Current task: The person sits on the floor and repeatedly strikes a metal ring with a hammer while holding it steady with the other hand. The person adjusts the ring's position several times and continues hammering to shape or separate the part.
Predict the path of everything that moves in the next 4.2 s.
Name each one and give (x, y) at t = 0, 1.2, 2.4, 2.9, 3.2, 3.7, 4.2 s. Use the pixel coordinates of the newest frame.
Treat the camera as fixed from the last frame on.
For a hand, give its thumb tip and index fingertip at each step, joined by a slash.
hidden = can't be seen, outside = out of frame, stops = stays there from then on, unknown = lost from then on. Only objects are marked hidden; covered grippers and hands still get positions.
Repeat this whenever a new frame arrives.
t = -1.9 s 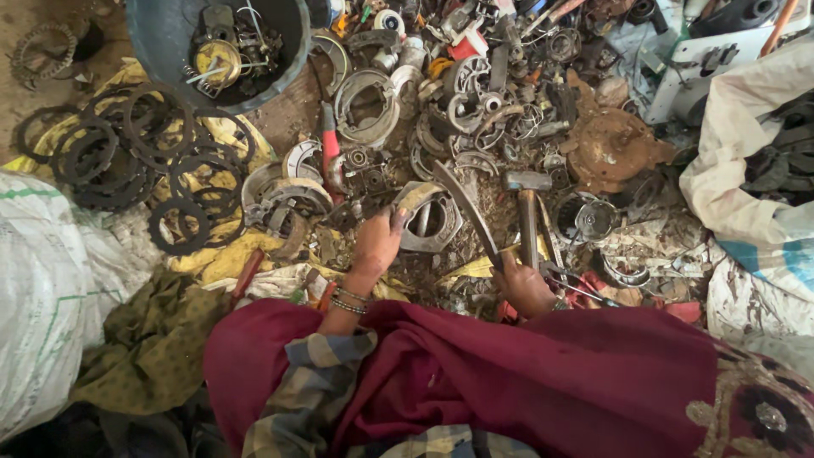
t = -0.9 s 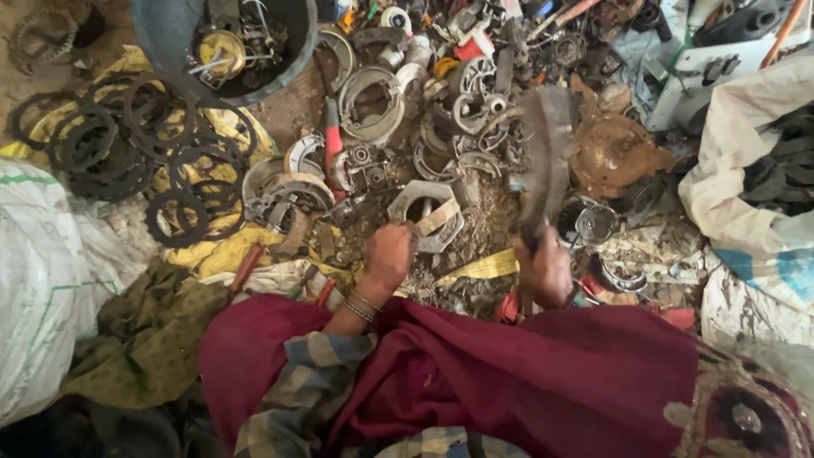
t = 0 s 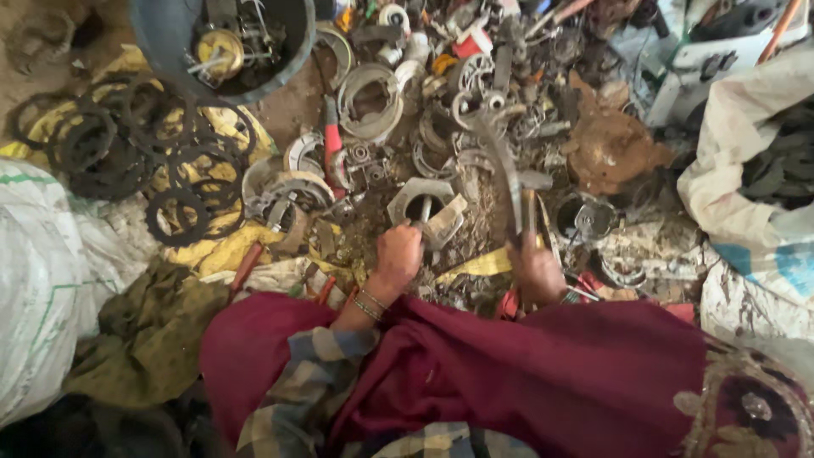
curved sickle blade: (507, 176) (622, 205) (471, 204) (480, 205) (584, 184) (550, 191) (525, 195)
right hand: (514, 252)/(510, 240) (543, 240)/(562, 236) (502, 256)/(509, 254) (505, 253)/(517, 245) (537, 242)/(547, 237) (521, 251)/(537, 250) (511, 257)/(525, 249)

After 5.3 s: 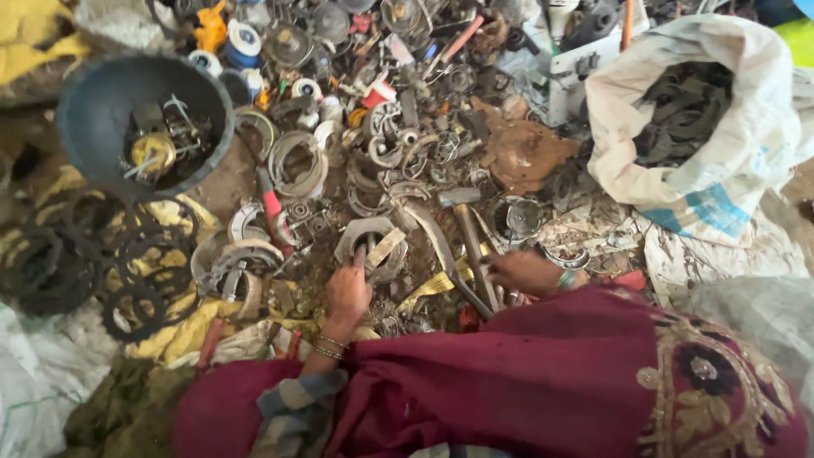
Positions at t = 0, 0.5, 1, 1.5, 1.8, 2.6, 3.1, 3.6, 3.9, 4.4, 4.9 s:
brake shoe with tan lining: (384, 247) (368, 247) (372, 262) (378, 258) (377, 258) (382, 262) (385, 265) (381, 259) (379, 265) (366, 253) (358, 261)
left hand: (371, 281)/(360, 245) (364, 272)/(344, 244) (381, 282)/(350, 248) (393, 269)/(367, 242) (389, 258)/(373, 247) (380, 255)/(365, 254) (394, 269)/(384, 251) (377, 260)/(381, 259) (361, 259)/(369, 264) (363, 250)/(355, 240) (351, 252)/(342, 245)
right hand: (493, 280)/(487, 263) (591, 256)/(548, 202) (556, 353)/(521, 325) (545, 340)/(516, 313) (549, 345)/(520, 317) (550, 340)/(524, 311) (549, 336)/(519, 304) (548, 335)/(521, 304) (549, 334)/(523, 306) (549, 333)/(527, 306) (546, 328)/(519, 297)

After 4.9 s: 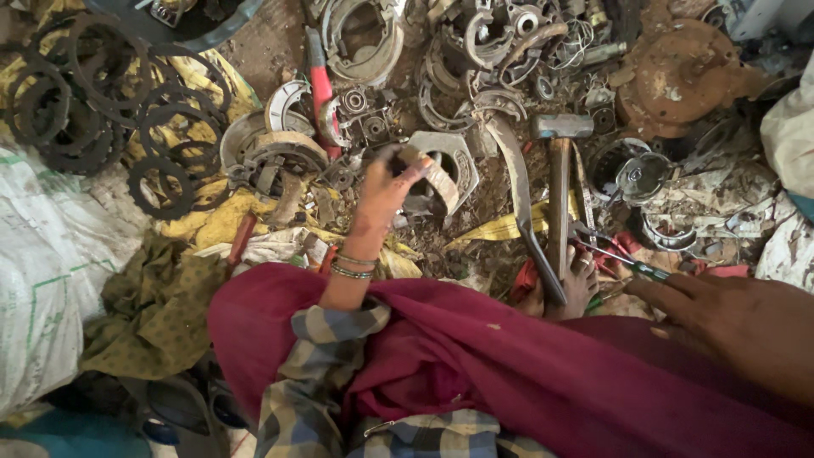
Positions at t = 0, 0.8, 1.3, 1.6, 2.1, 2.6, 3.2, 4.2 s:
curved sickle blade: (523, 198) (523, 198) (523, 198) (523, 198) (523, 198) (521, 187) (452, 166) (449, 110)
brake shoe with tan lining: (432, 172) (412, 166) (399, 154) (404, 163) (396, 164) (393, 168) stops
left hand: (426, 160)/(417, 146) (387, 140)/(387, 152) (368, 133)/(372, 137) (381, 144)/(373, 177) (370, 150)/(363, 177) (367, 159)/(361, 181) (377, 164)/(369, 191) (376, 171)/(372, 196)
right hand: (655, 334)/(629, 278) (671, 333)/(633, 277) (663, 337)/(632, 282) (668, 328)/(634, 269) (560, 249)/(558, 228) (524, 242)/(537, 225) (499, 228)/(502, 201) (484, 205)/(491, 200)

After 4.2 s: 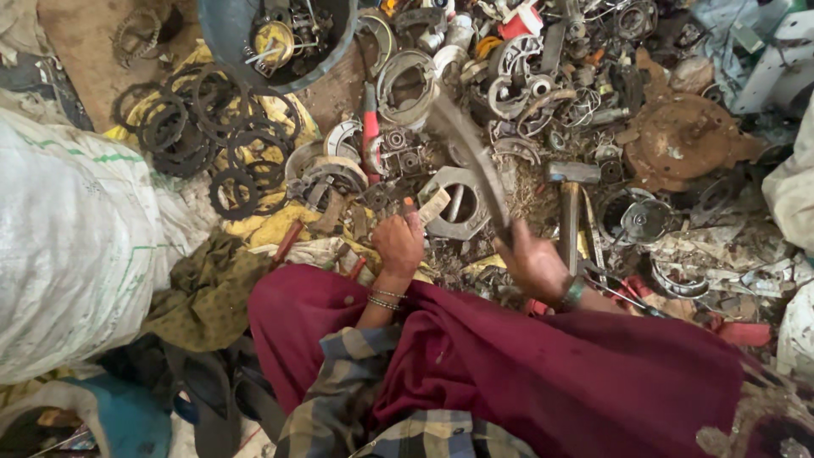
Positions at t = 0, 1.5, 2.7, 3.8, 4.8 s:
curved sickle blade: (477, 159) (512, 168) (452, 211) (470, 180) (506, 208)
brake shoe with tan lining: (430, 209) (424, 209) (422, 205) (426, 207) (399, 181)
left hand: (412, 206)/(405, 229) (403, 208)/(396, 221) (396, 202)/(395, 229) (404, 209)/(394, 224) (375, 179)/(386, 200)
right hand: (503, 242)/(510, 239) (518, 253)/(531, 245) (505, 261)/(512, 258) (500, 255)/(510, 233) (537, 275)/(546, 267)

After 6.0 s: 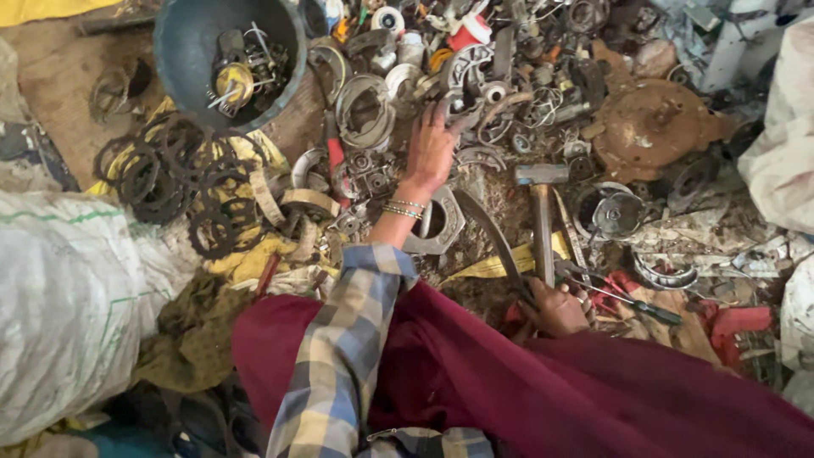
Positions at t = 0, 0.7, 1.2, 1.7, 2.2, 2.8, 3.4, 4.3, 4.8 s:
curved sickle blade: (493, 234) (488, 237) (489, 239) (487, 235) (464, 237) (454, 248) stops
hammer with wooden handle: (541, 207) (541, 207) (541, 207) (541, 207) (541, 207) (541, 207) (544, 194) (514, 216) (513, 211)
small dark curved metal part: (458, 121) (439, 225) (439, 226) (447, 226) (442, 233) stops
left hand: (454, 133)/(467, 113) (425, 223)/(432, 220) (426, 227)/(422, 230) (443, 232)/(430, 225) (444, 238)/(441, 224) (453, 243)/(449, 232) (448, 246)/(451, 233) (435, 246)/(445, 234) (437, 246)/(445, 238)
right hand: (522, 304)/(530, 283) (529, 301)/(538, 277) (531, 297)/(540, 270) (523, 298)/(526, 272) (502, 307)/(495, 288) (548, 256)/(568, 226) (546, 205)/(539, 221) (516, 256)/(537, 235) (517, 258)/(537, 238)

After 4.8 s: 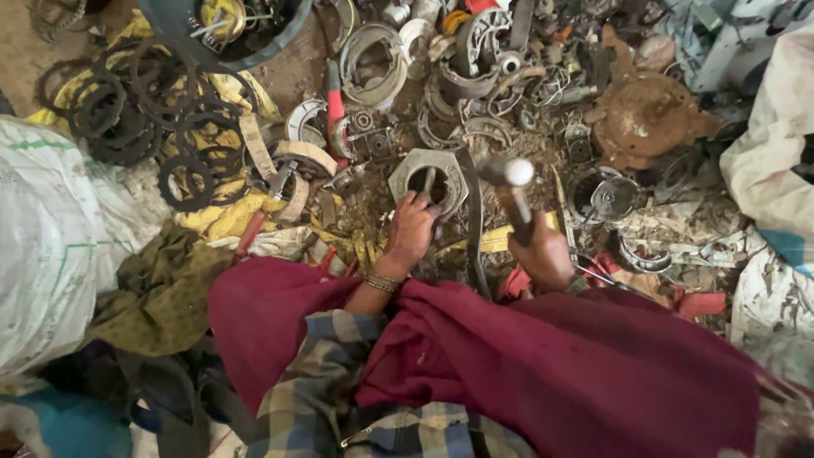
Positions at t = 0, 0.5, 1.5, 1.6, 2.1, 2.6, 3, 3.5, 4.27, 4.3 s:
hammer with wooden handle: (511, 188) (502, 196) (509, 225) (487, 220) (490, 219) (525, 234) (548, 224) (513, 219) (530, 213) (535, 212)
small dark curved metal part: (436, 209) (435, 209) (435, 208) (437, 207) (437, 207) (439, 205) (440, 205) (439, 205) (433, 191) (434, 190)
left hand: (431, 217)/(439, 210) (432, 221)/(438, 213) (430, 223)/(442, 208) (430, 220)/(444, 208) (435, 215)/(442, 210) (435, 218)/(448, 205) (437, 219)/(448, 202) (439, 221)/(450, 209) (443, 200)/(445, 184) (443, 197)/(445, 183)
right hand: (508, 235)/(529, 218) (504, 242)/(523, 220) (507, 249)/(517, 237) (497, 265)/(512, 240) (503, 258)/(516, 238) (508, 256)/(527, 231) (527, 246)/(544, 230) (516, 260)/(537, 232) (524, 262)/(545, 242) (527, 263)/(548, 246)

